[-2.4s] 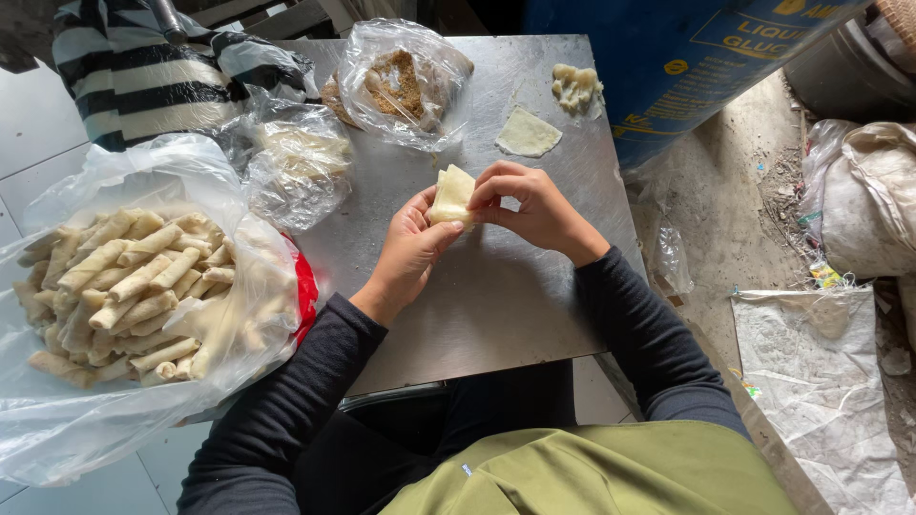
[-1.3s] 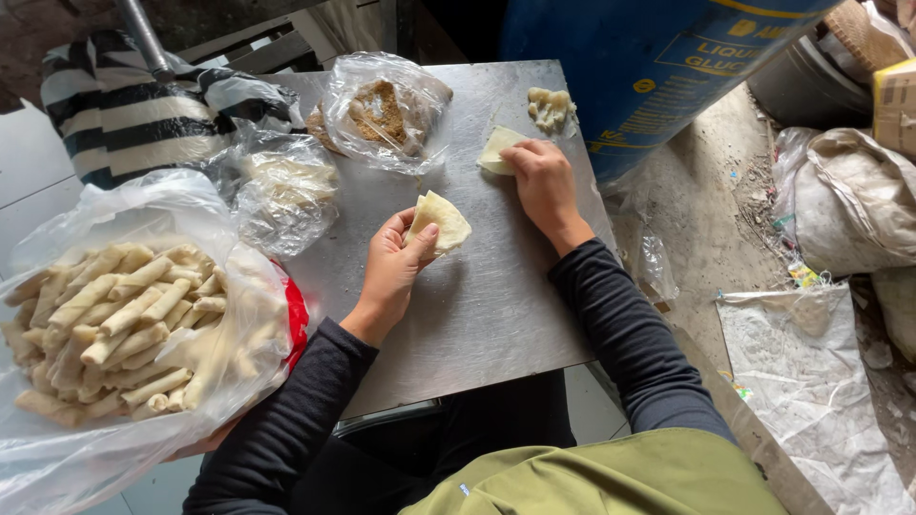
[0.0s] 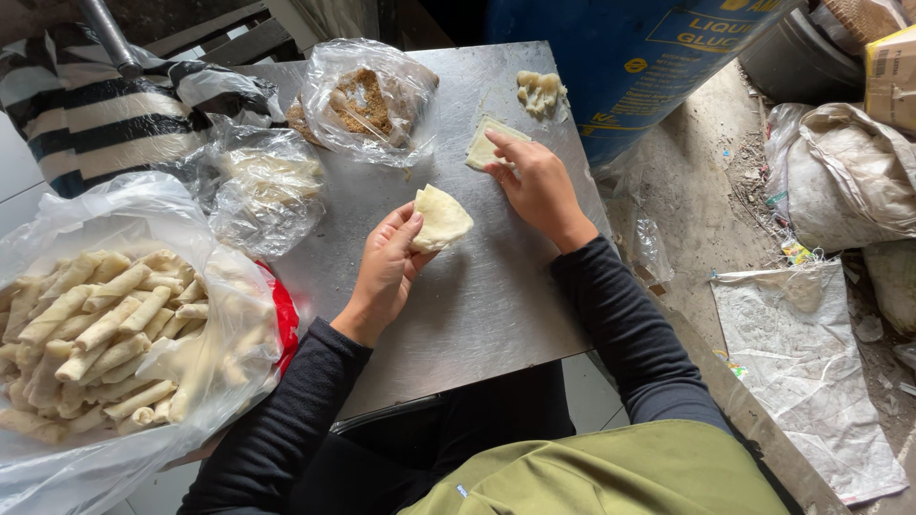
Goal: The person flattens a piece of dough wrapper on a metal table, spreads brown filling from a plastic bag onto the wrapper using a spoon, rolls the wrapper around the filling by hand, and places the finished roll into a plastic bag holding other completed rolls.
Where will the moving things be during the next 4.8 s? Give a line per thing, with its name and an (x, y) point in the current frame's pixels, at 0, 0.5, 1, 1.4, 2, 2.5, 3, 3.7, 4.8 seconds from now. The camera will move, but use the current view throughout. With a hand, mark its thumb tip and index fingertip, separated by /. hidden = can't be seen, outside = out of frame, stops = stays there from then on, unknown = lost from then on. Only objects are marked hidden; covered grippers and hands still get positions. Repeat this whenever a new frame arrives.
bunch of pale dough wrappers: (439, 219) (439, 215) (428, 216) (426, 214) (426, 217) (434, 228) (416, 209) (421, 210) (428, 207)
thin pale dough wrapper: hidden hidden hidden hidden (442, 204) (442, 210) (507, 135) (546, 107) (501, 149)
left hand: (416, 215)/(430, 201) (450, 240)/(441, 196) (450, 230)/(435, 194) (447, 230)/(432, 190) (437, 221)/(427, 192) (432, 221)/(429, 204) (406, 207)/(412, 195) (409, 207)/(416, 195) (437, 227)/(440, 197)
right hand: (485, 168)/(483, 142) (463, 224)/(456, 218) (452, 226)/(444, 223) (447, 229)/(442, 223) (452, 211)/(451, 207) (453, 208)/(446, 207) (512, 139)/(507, 139) (545, 113)/(541, 110) (445, 237)/(445, 217)

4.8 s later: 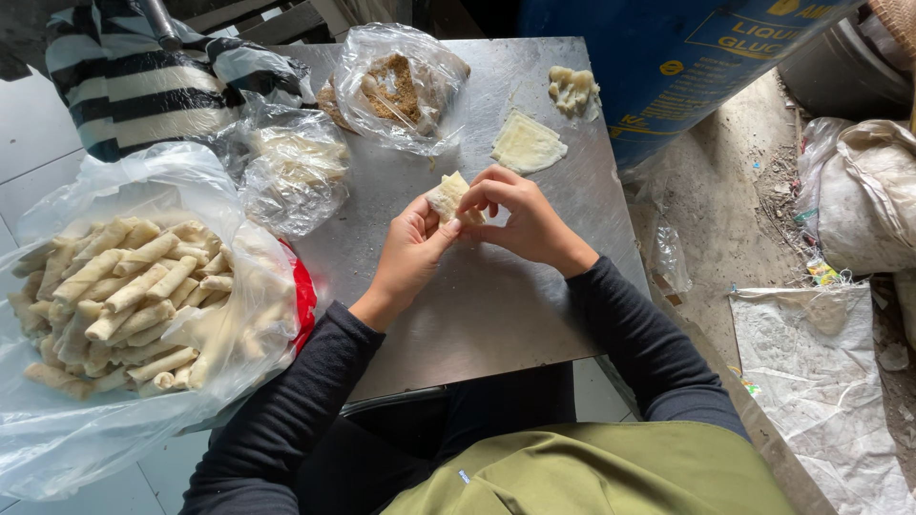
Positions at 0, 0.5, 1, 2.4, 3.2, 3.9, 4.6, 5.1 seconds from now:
bunch of pale dough wrappers: (449, 199) (450, 214) (454, 226) (459, 206) (447, 209) (461, 206) (458, 202) (456, 201)
thin pale dough wrapper: hidden (461, 198) (475, 197) (530, 148) hidden hidden hidden hidden
left hand: (457, 219)/(462, 190) (451, 212)/(444, 190) (450, 213)/(447, 205) (461, 229)/(459, 187) (439, 211)/(443, 188) (447, 236)/(456, 181) (464, 230)/(457, 182) (447, 222)/(448, 178)
right hand: (464, 230)/(466, 210) (474, 198)/(469, 194) (487, 192)/(473, 188) (471, 238)/(470, 198) (534, 166)/(529, 159) (501, 197)/(506, 166) (468, 231)/(470, 222) (492, 183)/(485, 183)

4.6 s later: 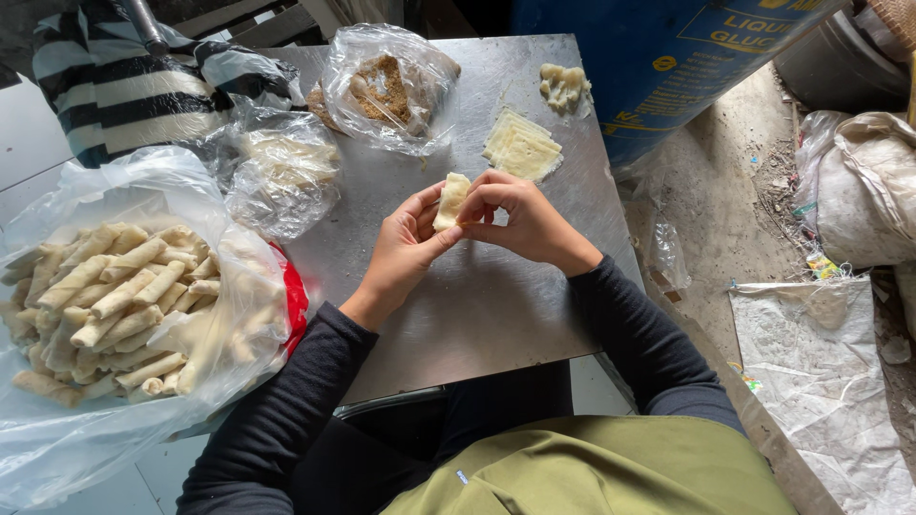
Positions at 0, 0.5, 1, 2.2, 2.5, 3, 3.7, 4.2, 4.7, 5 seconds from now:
thin pale dough wrapper: hidden (469, 184) (545, 127) (524, 155) (524, 155) (524, 155) hidden hidden hidden hidden
thin pale dough wrapper: hidden hidden hidden hidden hidden (565, 122) (525, 164) (529, 158) (529, 158) hidden
left hand: (458, 230)/(451, 182) (442, 222)/(442, 178) (430, 217)/(433, 181) (449, 219)/(449, 190) (447, 216)/(448, 195) (429, 206)/(439, 198) (430, 207)/(439, 193) (455, 241)/(456, 190) (455, 226)/(454, 195) (440, 216)/(446, 195)
right hand: (463, 231)/(464, 222) (486, 182)/(479, 183) (547, 130)/(545, 128) (464, 221)/(465, 201) (451, 228)/(457, 213) (577, 118)/(573, 113) (535, 188)/(531, 181) (483, 239)/(483, 205) (466, 224)/(464, 214) (532, 150)/(521, 142)

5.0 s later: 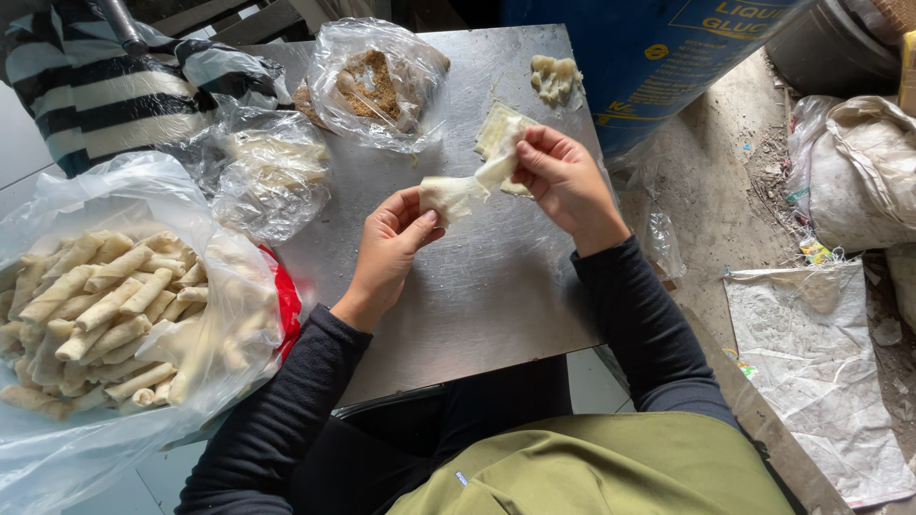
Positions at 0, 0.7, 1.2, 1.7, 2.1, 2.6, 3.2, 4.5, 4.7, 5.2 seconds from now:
bunch of pale dough wrappers: (442, 197) (435, 201) (437, 202) (435, 208) (482, 171) (452, 188) (441, 184) (444, 182) (442, 182) (450, 176)
thin pale dough wrapper: (499, 166) (523, 171) (524, 173) (513, 164) (520, 155) (485, 185) (469, 192) (467, 181) (464, 182) (439, 203)
left hand: (433, 212)/(439, 190) (427, 212)/(436, 185) (431, 213)/(440, 189) (467, 207)/(442, 209) (503, 166)/(496, 145) (485, 187)/(471, 176) (468, 176)/(472, 173) (470, 176)/(477, 171) (466, 174)/(475, 171) (417, 180)/(403, 176)
right hand: (524, 143)/(513, 135) (535, 180)/(528, 172) (533, 167)/(531, 156) (520, 160)/(523, 152) (526, 139)/(531, 132) (483, 169)/(482, 161) (477, 172)/(480, 164) (475, 180)/(476, 158) (475, 179)/(482, 157) (473, 180)/(464, 151)

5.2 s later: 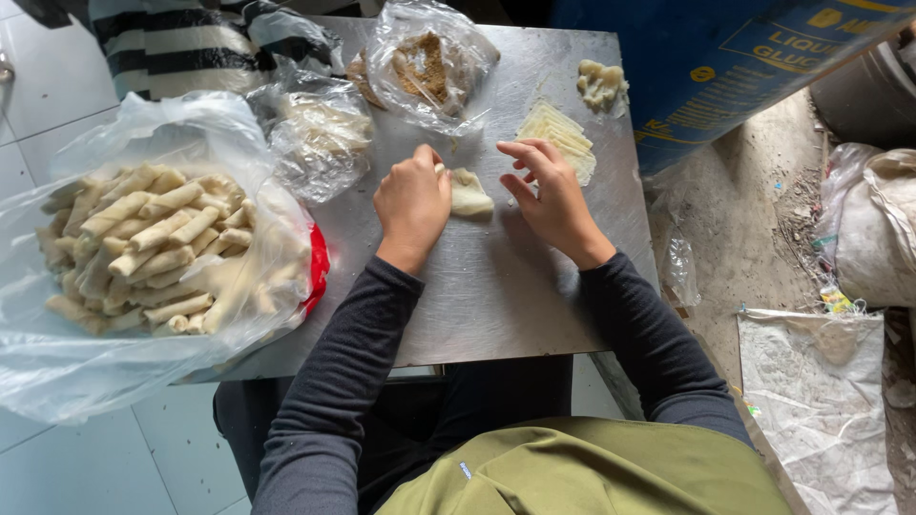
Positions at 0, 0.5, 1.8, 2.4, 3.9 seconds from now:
bunch of pale dough wrappers: (483, 170) (490, 165) (545, 159) (533, 149) (554, 171)
thin pale dough wrapper: (468, 195) (448, 191) stops
left hand: (450, 170)/(436, 165) (499, 157)/(493, 145) (547, 167)/(538, 147) (543, 147)/(530, 140) (551, 187)/(538, 176)
right hand: (505, 177)/(500, 147) (501, 191)/(498, 167) (554, 162)/(549, 148) (548, 156)/(548, 143) (553, 151)/(561, 144)

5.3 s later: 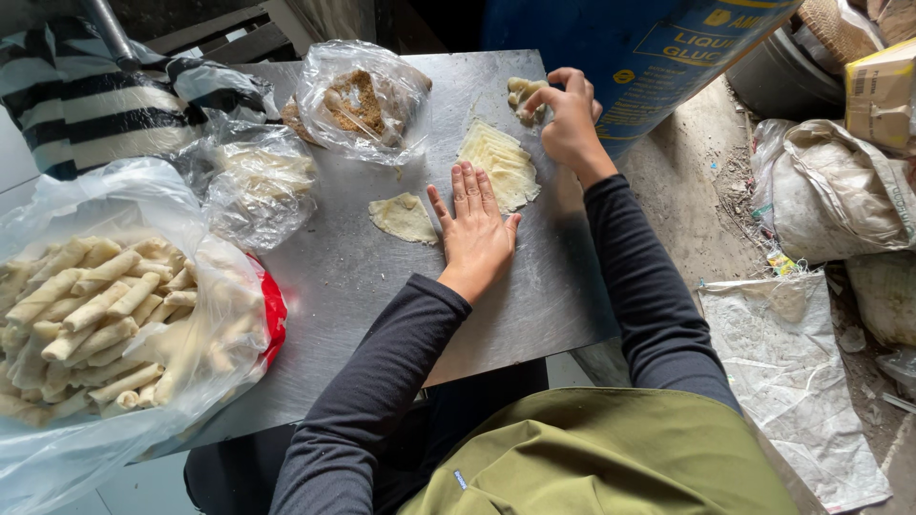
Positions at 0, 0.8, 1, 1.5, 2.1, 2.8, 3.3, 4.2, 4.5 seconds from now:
left hand: (518, 215)/(477, 168) (516, 230)/(480, 181) (516, 231)/(483, 185) (518, 237)/(489, 189) (521, 234)/(489, 180) (517, 237)/(494, 186) stops
right hand: (558, 128)/(526, 112) (541, 164)/(500, 152) (541, 164)/(486, 174) (574, 126)/(526, 94) (567, 134)/(525, 118) (538, 141)/(489, 146) (524, 142)/(479, 154) (514, 121)/(481, 109) (524, 134)/(494, 122)

